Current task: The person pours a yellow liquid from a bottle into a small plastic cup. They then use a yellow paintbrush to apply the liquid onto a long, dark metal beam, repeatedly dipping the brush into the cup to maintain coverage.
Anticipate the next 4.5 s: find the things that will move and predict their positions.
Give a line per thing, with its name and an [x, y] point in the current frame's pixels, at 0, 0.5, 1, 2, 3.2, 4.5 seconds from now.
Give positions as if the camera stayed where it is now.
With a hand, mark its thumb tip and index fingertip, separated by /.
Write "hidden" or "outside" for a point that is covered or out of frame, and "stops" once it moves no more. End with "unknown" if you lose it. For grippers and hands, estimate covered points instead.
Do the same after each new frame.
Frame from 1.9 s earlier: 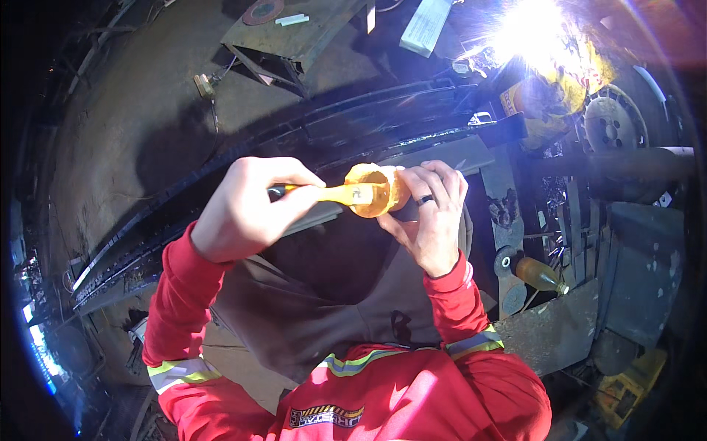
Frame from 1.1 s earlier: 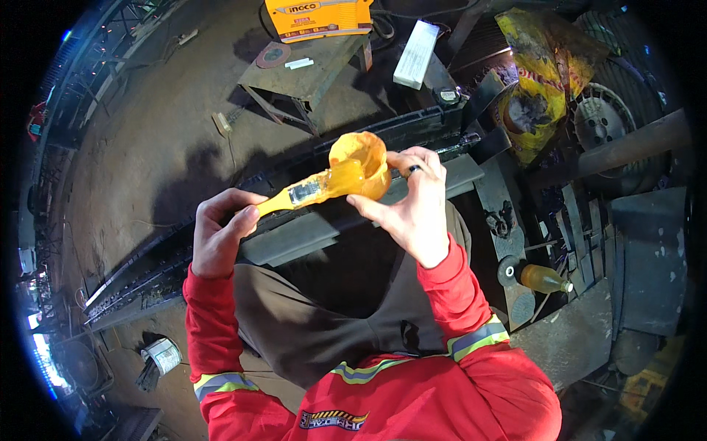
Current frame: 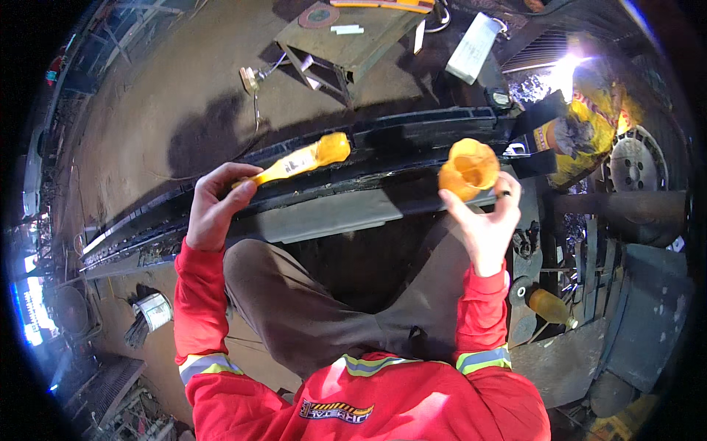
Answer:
yellow paintbrush: [294, 164] [302, 181] [310, 179] [311, 181] [295, 183] [341, 183]
small orange plastic cup: [468, 171] [500, 175] [506, 178] [517, 182] [515, 179] [519, 188]
left hand: [251, 184]/[258, 174] [269, 199]/[275, 181] [286, 198]/[294, 182] [279, 195]/[283, 180] [273, 189]/[271, 184] [307, 202]/[308, 185]
right hand: [446, 194]/[485, 179] [466, 188]/[511, 165] [472, 192]/[515, 171] [483, 198]/[524, 178] [485, 195]/[522, 174] [484, 204]/[529, 185]

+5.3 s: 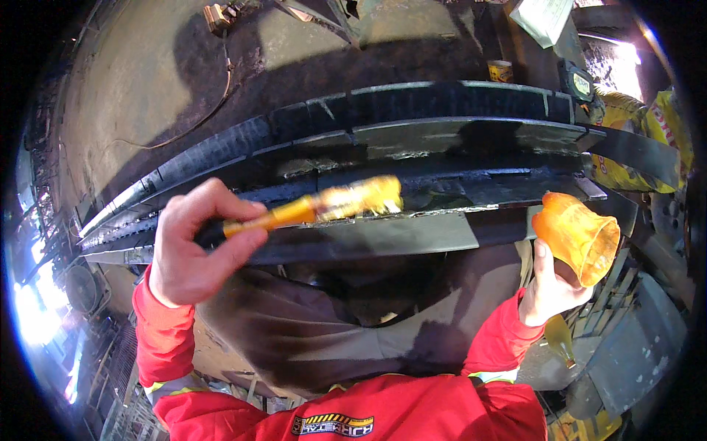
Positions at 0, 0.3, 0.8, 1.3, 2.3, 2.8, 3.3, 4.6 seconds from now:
yellow paintbrush: [306, 209] [309, 203] [289, 200] [356, 198] [420, 195] [408, 227] [446, 216] [443, 208]
left hand: [256, 231]/[249, 216] [257, 227]/[248, 213] [251, 226]/[244, 211] [326, 229]/[320, 210] [383, 230]/[375, 210] [357, 282]/[370, 280] [415, 280]/[424, 269] [404, 261]/[421, 244]
right hand: [529, 241]/[586, 228] [528, 239]/[588, 225] [525, 237]/[587, 223] [524, 241]/[585, 228] [516, 245]/[587, 241] [513, 247]/[587, 233] [522, 249]/[593, 235] [530, 249]/[595, 230]

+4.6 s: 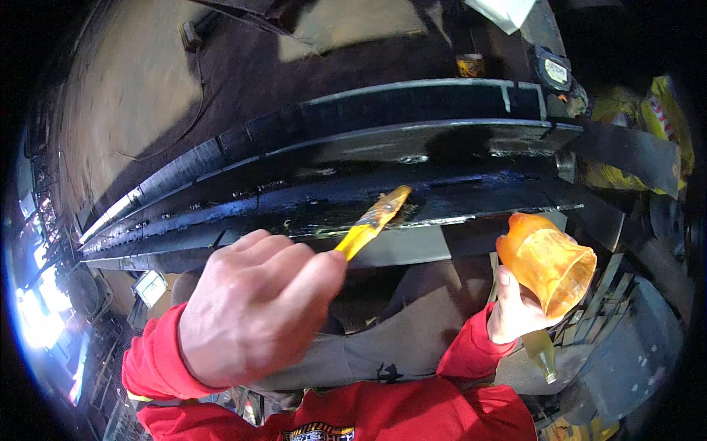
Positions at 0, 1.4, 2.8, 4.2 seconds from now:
yellow paintbrush: [362, 233] [355, 225] [248, 242] [473, 225]
small orange plastic cup: [547, 263] [562, 269] [560, 258] [556, 260]
left hand: [321, 286]/[331, 273] [295, 264]/[310, 252] [205, 291]/[190, 275] [409, 274]/[436, 258]
right hand: [492, 268]/[576, 246] [506, 268]/[590, 264] [509, 261]/[575, 247] [503, 262]/[575, 256]

